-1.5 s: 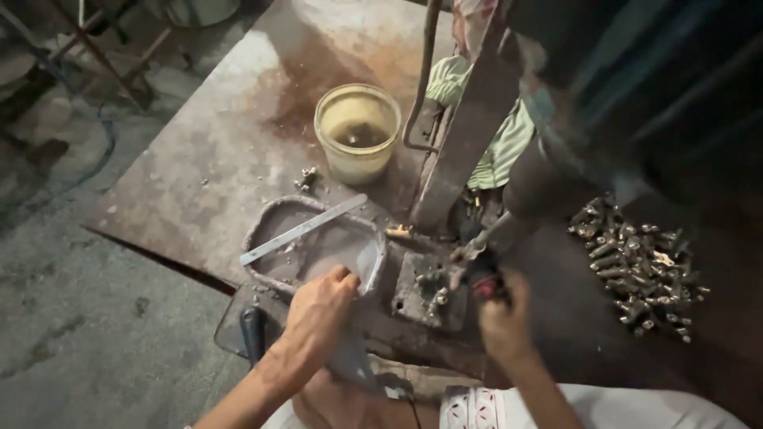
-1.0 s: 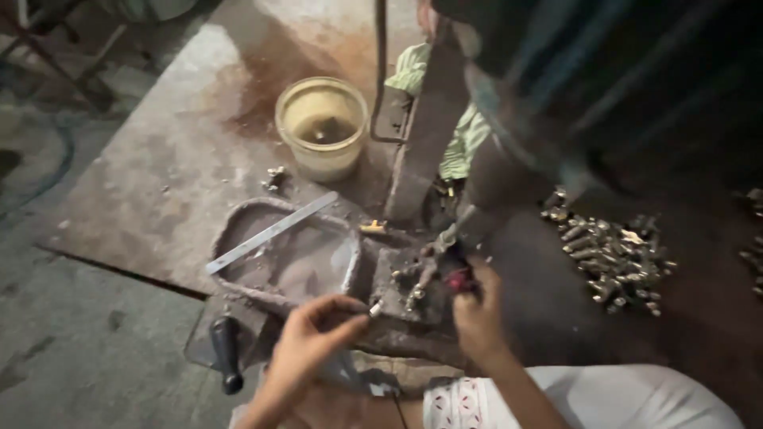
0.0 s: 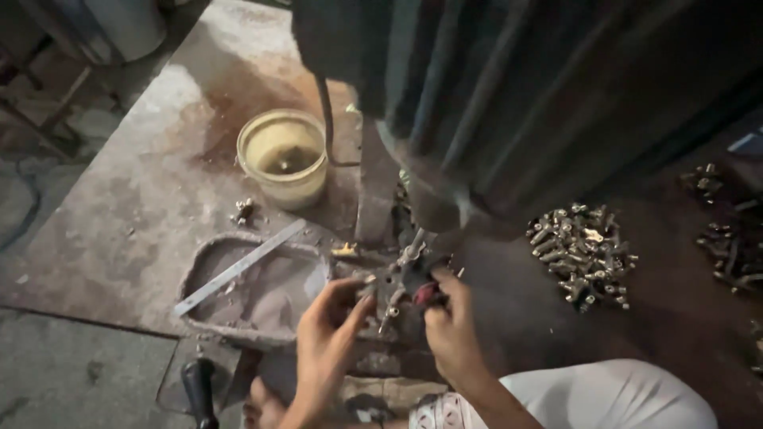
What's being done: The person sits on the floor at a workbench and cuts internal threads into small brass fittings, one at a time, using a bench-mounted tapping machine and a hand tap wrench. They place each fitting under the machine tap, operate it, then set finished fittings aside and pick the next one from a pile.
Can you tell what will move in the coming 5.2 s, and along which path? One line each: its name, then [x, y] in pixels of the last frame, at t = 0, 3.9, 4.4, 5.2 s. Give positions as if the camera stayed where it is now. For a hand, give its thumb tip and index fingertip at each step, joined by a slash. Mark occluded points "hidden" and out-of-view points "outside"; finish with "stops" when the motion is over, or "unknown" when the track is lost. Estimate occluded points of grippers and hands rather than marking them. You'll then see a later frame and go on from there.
red-handled holding tool: [423, 287] hidden hidden [617, 252]
right hand: [438, 308]/[440, 277] [565, 63]/[559, 41] [485, 124]/[491, 82] [615, 256]/[625, 248]

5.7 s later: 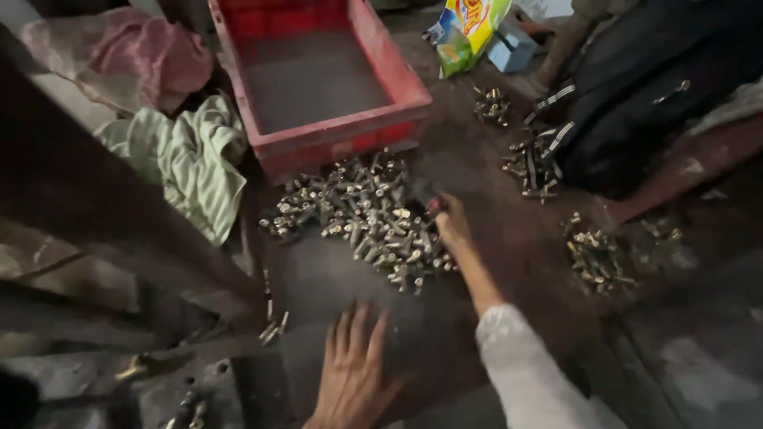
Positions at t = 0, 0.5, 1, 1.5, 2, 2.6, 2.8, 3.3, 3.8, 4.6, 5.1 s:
red-handled holding tool: [430, 203] [403, 267] [448, 293] [225, 398] [252, 345] [225, 359] [222, 356] [234, 323] [225, 325] [247, 345] [265, 333]
small brass fitting: [198, 414] [198, 414] [198, 414] [228, 378] [232, 311] [206, 319] [201, 321] [202, 319] [193, 326] [214, 322] [223, 318]
small brass fitting: hidden hidden hidden hidden hidden hidden hidden [231, 423] [233, 411] [235, 395] [235, 395]
pile of brass fittings: [370, 220] [380, 225] [339, 267] stops
left hand: [407, 378]/[381, 311] [420, 345]/[382, 288] [387, 384]/[348, 320] outside outside outside/[282, 414] [336, 345]/[317, 339] outside outside/[205, 407] outside outside
right hand: [439, 212]/[434, 192] [418, 274]/[412, 258] [447, 299]/[446, 296] [256, 421]/[210, 412] [269, 360]/[253, 323] [249, 361]/[245, 332] [245, 366]/[234, 331] [250, 339]/[215, 308] [247, 335]/[206, 312] [268, 357]/[258, 318] [273, 352]/[272, 311]

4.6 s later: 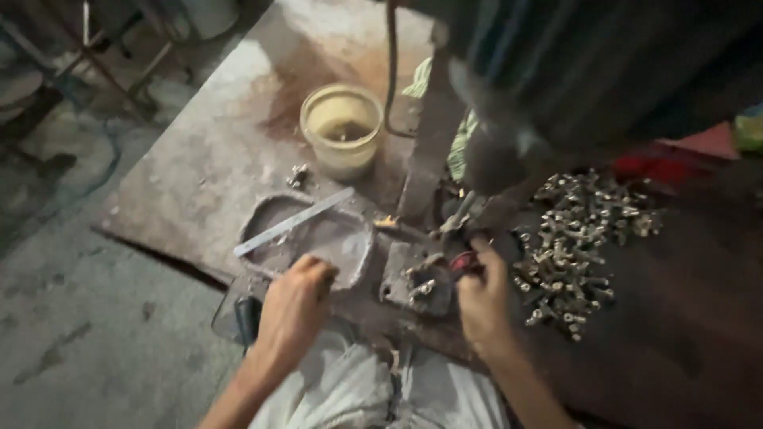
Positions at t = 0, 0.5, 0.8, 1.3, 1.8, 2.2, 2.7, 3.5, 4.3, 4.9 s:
red-handled holding tool: [461, 256] [469, 258] [468, 262] [467, 260] [462, 254] [457, 264] [463, 270] [436, 278] [444, 261] [440, 252]
small brass fitting: [452, 225] [455, 226] [453, 228] [452, 230] [453, 224] [447, 231] [456, 219] [330, 104] hidden hidden
small brass fitting: [423, 288] [423, 288] [423, 288] [423, 288] [423, 288] [423, 288] [423, 288] [418, 274] [427, 234] [424, 222]
left hand: [331, 283]/[341, 272] [328, 274]/[335, 268] [340, 285]/[346, 277] [402, 306]/[401, 292] [414, 273]/[416, 254] [392, 293]/[388, 271] [439, 242]/[442, 208] [363, 221]/[364, 190] [457, 327]/[469, 304] [510, 272]/[512, 257]
right hand: [473, 274]/[481, 243] [470, 275]/[483, 246] [471, 281]/[482, 253] [471, 280]/[483, 249] [470, 271]/[480, 246] [466, 279]/[475, 246] [467, 283]/[474, 251] [453, 308]/[431, 283] [461, 280]/[471, 251] [448, 272]/[461, 244]

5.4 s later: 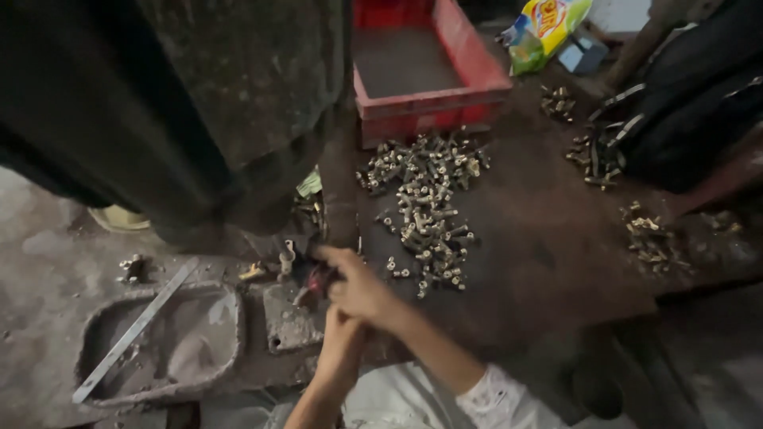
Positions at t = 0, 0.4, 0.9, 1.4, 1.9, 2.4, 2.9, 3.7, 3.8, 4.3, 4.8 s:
red-handled holding tool: [314, 278] [332, 268] [328, 257] [327, 260] [333, 265] [331, 273] [343, 285] [361, 281] [350, 284] [345, 279] [341, 280]
small brass fitting: [287, 257] [298, 268] [292, 254] [292, 257] [298, 261] [294, 271] [301, 269] [318, 265] [306, 268] stops
small brass fitting: [369, 291] [349, 317] [339, 308] [322, 309] [330, 316] [305, 334] stops
left hand: [371, 312]/[373, 303] [345, 355]/[345, 317] [331, 353]/[344, 315] [329, 351]/[341, 312] [332, 354]/[328, 323] [370, 300]/[371, 288] [226, 399]/[236, 371] [231, 383]/[237, 371] [268, 385]/[267, 373] [297, 367]/[287, 361] [296, 315]/[290, 300]
right hand: [337, 288]/[325, 253] [331, 274]/[312, 253] [333, 270]/[321, 244] [343, 270]/[320, 245] [344, 270]/[323, 244] [344, 279]/[312, 261] [357, 298]/[350, 267] [365, 298]/[366, 269] [355, 297]/[353, 273] [355, 293]/[353, 260] [359, 295]/[351, 266]

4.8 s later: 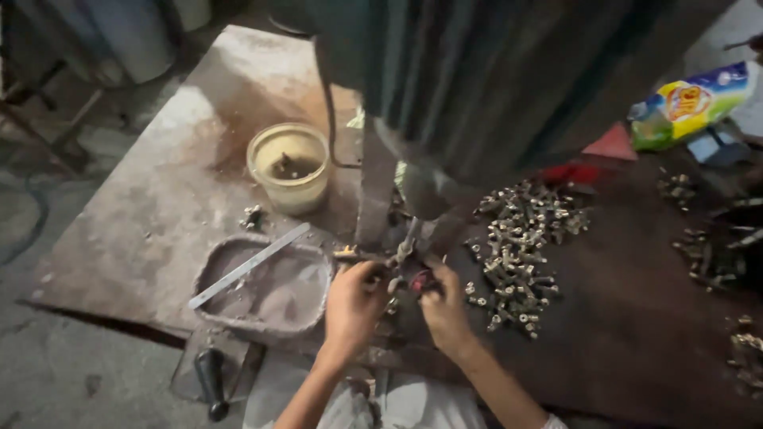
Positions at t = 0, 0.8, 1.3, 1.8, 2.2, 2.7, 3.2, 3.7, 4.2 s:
red-handled holding tool: [418, 276] [413, 312] [402, 305] [415, 283] [404, 291] [403, 279] [415, 264] [413, 271] [423, 260]
small brass fitting: [403, 251] [395, 289] [329, 218] hidden hidden hidden hidden hidden hidden
small brass fitting: [392, 305] [392, 305] [382, 303] [401, 259] [393, 259] [384, 253] [390, 246] [385, 257] [399, 243]
small brass fitting: hidden hidden hidden hidden hidden hidden [448, 328] [399, 311] [389, 307]
left hand: [385, 289]/[382, 274] [376, 286]/[389, 262] [329, 266]/[327, 246] [398, 273]/[389, 245] [396, 268]/[375, 236] [447, 324]/[454, 309] [438, 328]/[438, 317] [395, 341]/[409, 308] [459, 332]/[466, 315]
right hand: [430, 295]/[432, 267] [425, 318]/[418, 289] [419, 342]/[397, 321] [419, 299]/[418, 268] [416, 303]/[422, 276] [417, 290]/[417, 261] [432, 277]/[416, 246] [420, 270]/[413, 243] [425, 268]/[407, 245]

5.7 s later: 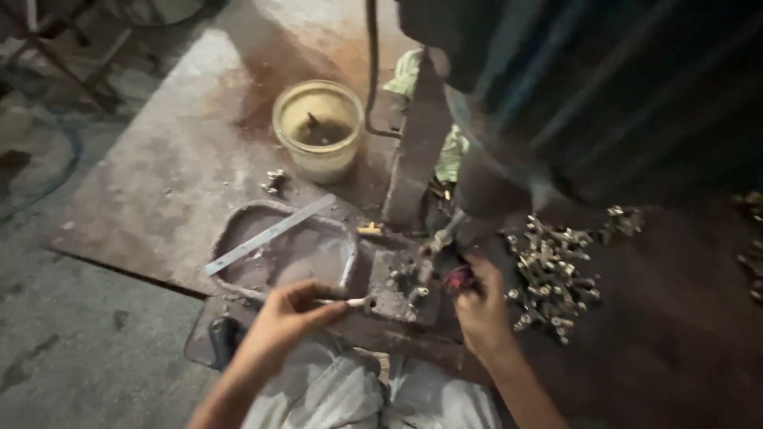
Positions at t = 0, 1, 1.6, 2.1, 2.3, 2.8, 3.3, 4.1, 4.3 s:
red-handled holding tool: [457, 274] [449, 264] [446, 271] [439, 274] [450, 274] [432, 292] [445, 277] [433, 267] [451, 252]
small brass fitting: [440, 241] [437, 239] [435, 243] [432, 245] [437, 248] [324, 129] [324, 129] hidden hidden
small brass fitting: [417, 297] [417, 297] [417, 297] [417, 297] [417, 295] [415, 292] [439, 241] [419, 242] [427, 239]
left hand: [341, 309]/[347, 302] [406, 287]/[410, 267] [388, 316]/[379, 289] [417, 288]/[435, 257] [407, 281]/[415, 249] [335, 215]/[331, 183] [443, 261]/[423, 222] [469, 362]/[471, 350] [474, 361]/[477, 341]
right hand: [460, 292]/[468, 261] [457, 283]/[461, 251] [456, 291]/[462, 260] [447, 295]/[447, 268] [461, 302]/[458, 272] [452, 323]/[435, 293] [450, 292]/[463, 269] [454, 284]/[449, 246] [459, 262]/[440, 232]

